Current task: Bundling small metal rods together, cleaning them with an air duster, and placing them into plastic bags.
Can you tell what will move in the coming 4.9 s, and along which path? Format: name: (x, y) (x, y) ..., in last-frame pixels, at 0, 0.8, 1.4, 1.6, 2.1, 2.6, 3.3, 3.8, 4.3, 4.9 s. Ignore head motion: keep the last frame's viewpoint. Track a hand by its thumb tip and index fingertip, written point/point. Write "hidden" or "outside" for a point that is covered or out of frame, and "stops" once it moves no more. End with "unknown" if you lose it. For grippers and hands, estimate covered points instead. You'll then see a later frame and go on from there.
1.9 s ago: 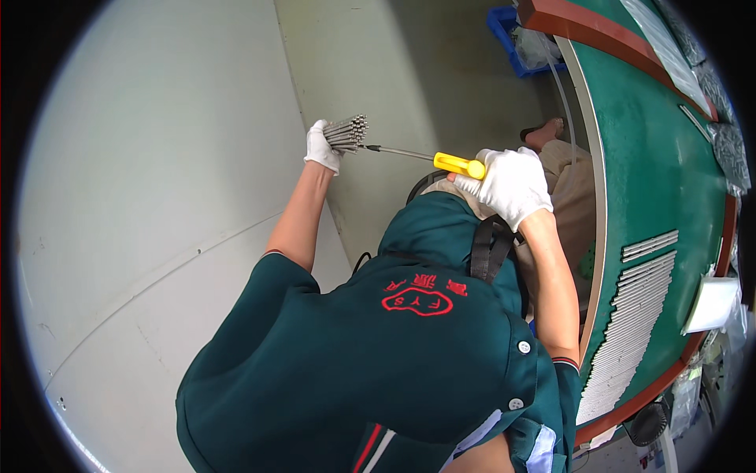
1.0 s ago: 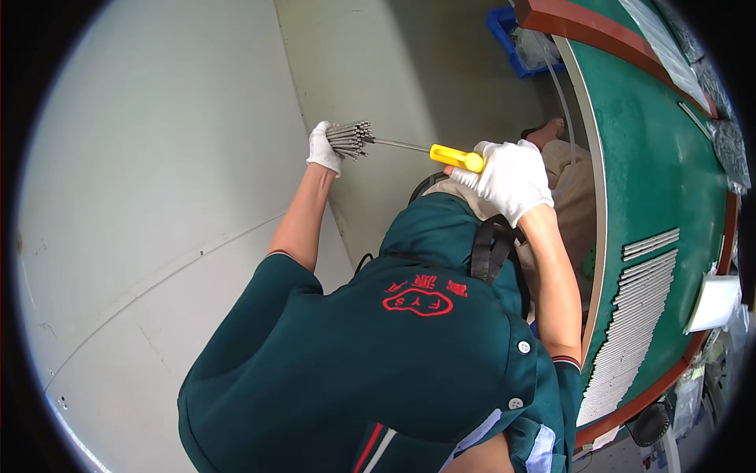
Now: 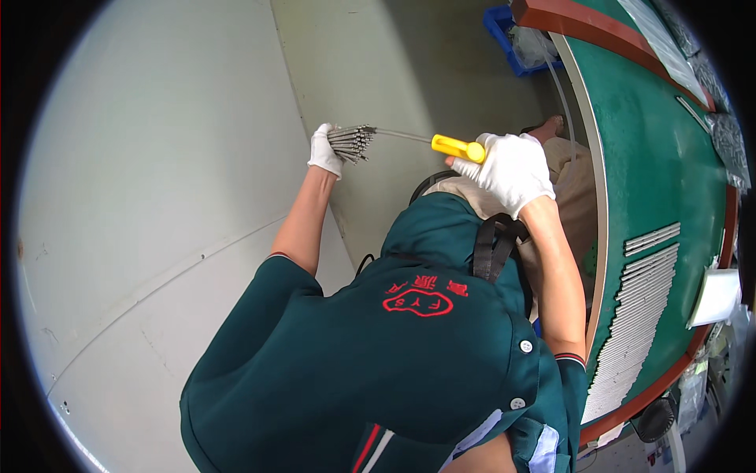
bundle of metal rods: (348, 143) (347, 140) (350, 139) (352, 140) (351, 140) (376, 129) (398, 129) (428, 122) (446, 124) (448, 122)
yellow air duster gun: (457, 149) (455, 162) (452, 164) (451, 162) (456, 168) (563, 141) (669, 123) (585, 14) (585, 11) (556, 39)
left hand: (324, 124)/(332, 127) (324, 122)/(335, 123) (324, 120)/(334, 122) (328, 120)/(334, 123) (330, 119)/(341, 122) (357, 112)/(366, 124) (386, 105)/(398, 117) (419, 98)/(429, 112) (427, 104)/(436, 118) (431, 108)/(441, 118)
right hand: (448, 165)/(482, 159) (446, 178)/(480, 171) (441, 179)/(475, 174) (441, 181)/(475, 172) (450, 183)/(473, 165) (538, 143)/(546, 118) (645, 92)/(655, 85) (551, 6)/(587, 20) (557, 28)/(594, 31) (448, 188)/(523, 129)

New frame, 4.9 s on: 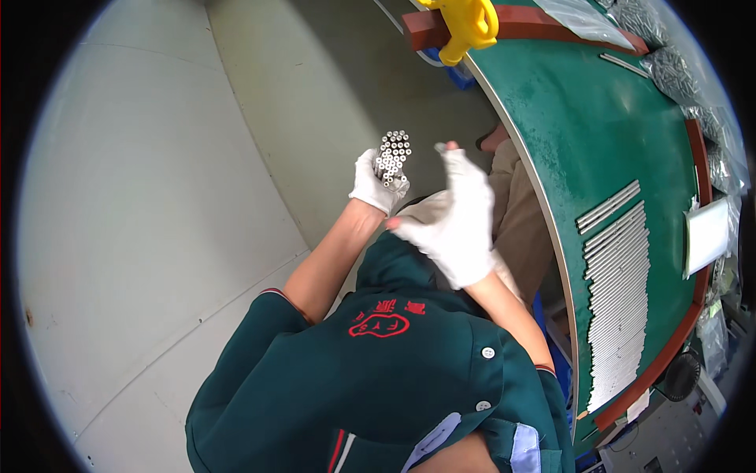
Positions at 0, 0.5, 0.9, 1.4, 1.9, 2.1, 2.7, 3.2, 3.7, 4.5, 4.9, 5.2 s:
bundle of metal rods: (392, 158) (394, 197) (401, 189) (402, 191) (403, 185) (405, 198) (470, 185) (585, 272) (646, 142) (649, 151) (630, 141) (630, 144)
left hand: (375, 149)/(385, 156) (373, 171)/(380, 177) (380, 176)/(397, 174) (388, 175)/(396, 175) (386, 172)/(396, 174) (389, 168)/(404, 175) (454, 124)/(460, 140) (643, 191)/(616, 195) (651, 127)/(640, 53) (633, 176)/(650, 149) (614, 168)/(631, 149) (624, 170)/(633, 152)
right hand: (392, 219)/(444, 148) (372, 207)/(374, 184) (377, 196)/(383, 182) (377, 197)/(385, 181) (377, 191)/(384, 176) (377, 203)/(387, 180) (430, 235)/(504, 150) (591, 281)/(570, 269) (610, 129)/(635, 106) (635, 137)/(657, 101) (617, 155)/(619, 114) (643, 132)/(629, 94)

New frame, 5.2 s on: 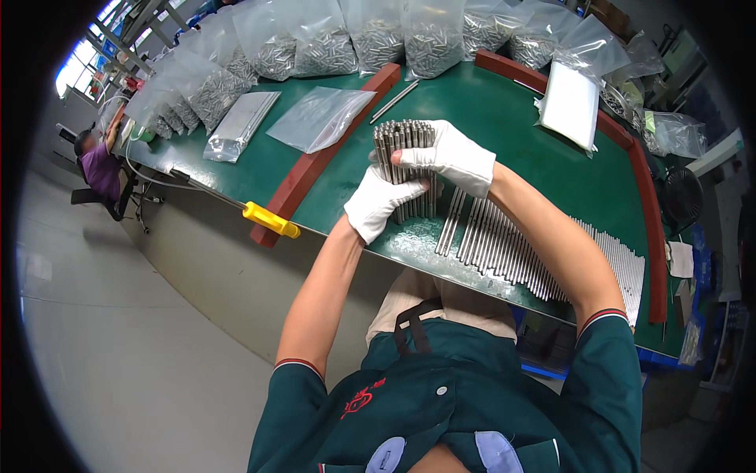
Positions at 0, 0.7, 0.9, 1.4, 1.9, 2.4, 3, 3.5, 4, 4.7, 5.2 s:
left hand: (426, 185)/(425, 163) (418, 183)/(419, 162) (419, 181)/(421, 165) (417, 177)/(417, 160) (414, 174)/(414, 158) (411, 177)/(411, 157) (411, 176)/(411, 158) (411, 178)/(409, 157) (409, 180)/(405, 160) (410, 178)/(406, 160) (413, 175)/(409, 158)
right hand: (390, 161)/(375, 142) (401, 153)/(384, 140) (400, 152)/(386, 142) (394, 144)/(388, 135) (398, 141)/(392, 135) (396, 143)/(397, 139) (398, 142)/(395, 136) (394, 141)/(395, 135) (388, 148)/(388, 133) (400, 139)/(387, 139) (394, 140)/(391, 133)

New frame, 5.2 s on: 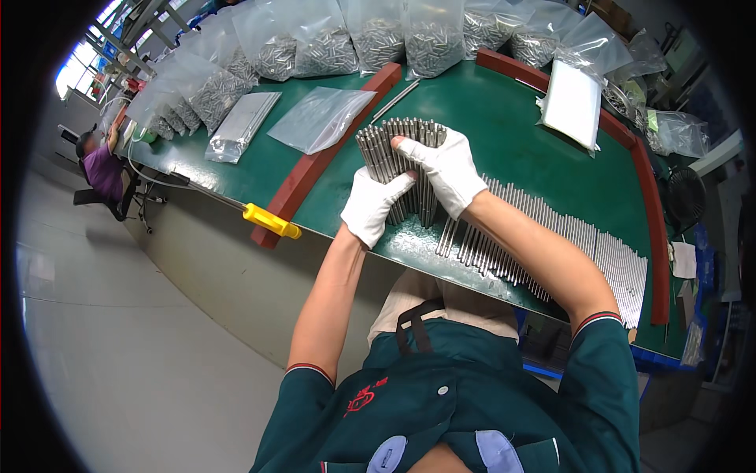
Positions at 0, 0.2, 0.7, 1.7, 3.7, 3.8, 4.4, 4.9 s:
bundle of metal rods: (399, 166) (399, 166) (393, 159) (399, 154) (339, 317) (340, 323) (354, 331) (357, 329)
left hand: (413, 176)/(409, 159) (413, 176)/(407, 156) (404, 171)/(398, 154) (409, 172)/(404, 158) (318, 310)/(329, 306) (321, 314)/(331, 311) (347, 320)/(354, 316) (349, 320)/(354, 319)
right hand: (393, 142)/(390, 134) (390, 143)/(390, 135) (391, 137)/(381, 134) (383, 152)/(375, 139) (316, 340)/(313, 309) (320, 341)/(316, 318) (334, 346)/(328, 327) (338, 347)/(331, 327)

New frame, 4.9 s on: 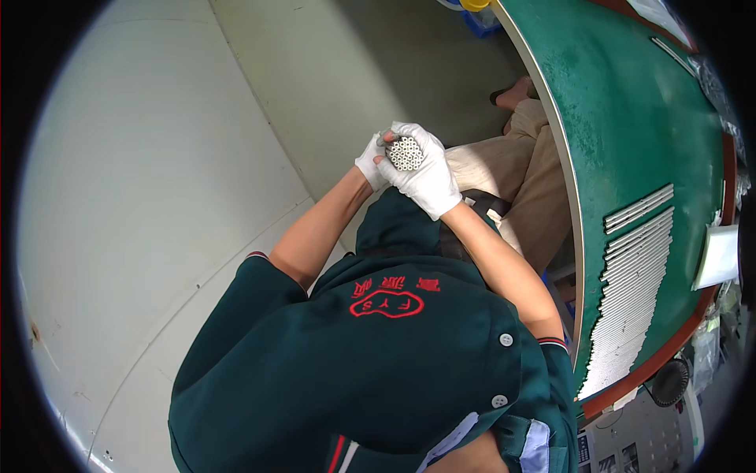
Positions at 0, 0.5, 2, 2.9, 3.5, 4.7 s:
bundle of metal rods: (404, 154) (388, 149) (317, 155) (322, 154) (318, 156) (316, 149)
yellow air duster gun: (475, 5) (475, 5) (444, 142) (436, 145) (425, 144) (429, 150)
left hand: (397, 131)/(404, 135) (396, 146)/(401, 146) (300, 142)/(306, 144) (300, 141)/(306, 142) (294, 142)/(300, 143) (296, 136)/(303, 137)
right hand: (374, 163)/(385, 135) (377, 197)/(416, 97) (415, 169)/(432, 141) (408, 173)/(444, 159) (399, 172)/(433, 158) (409, 179)/(442, 165)

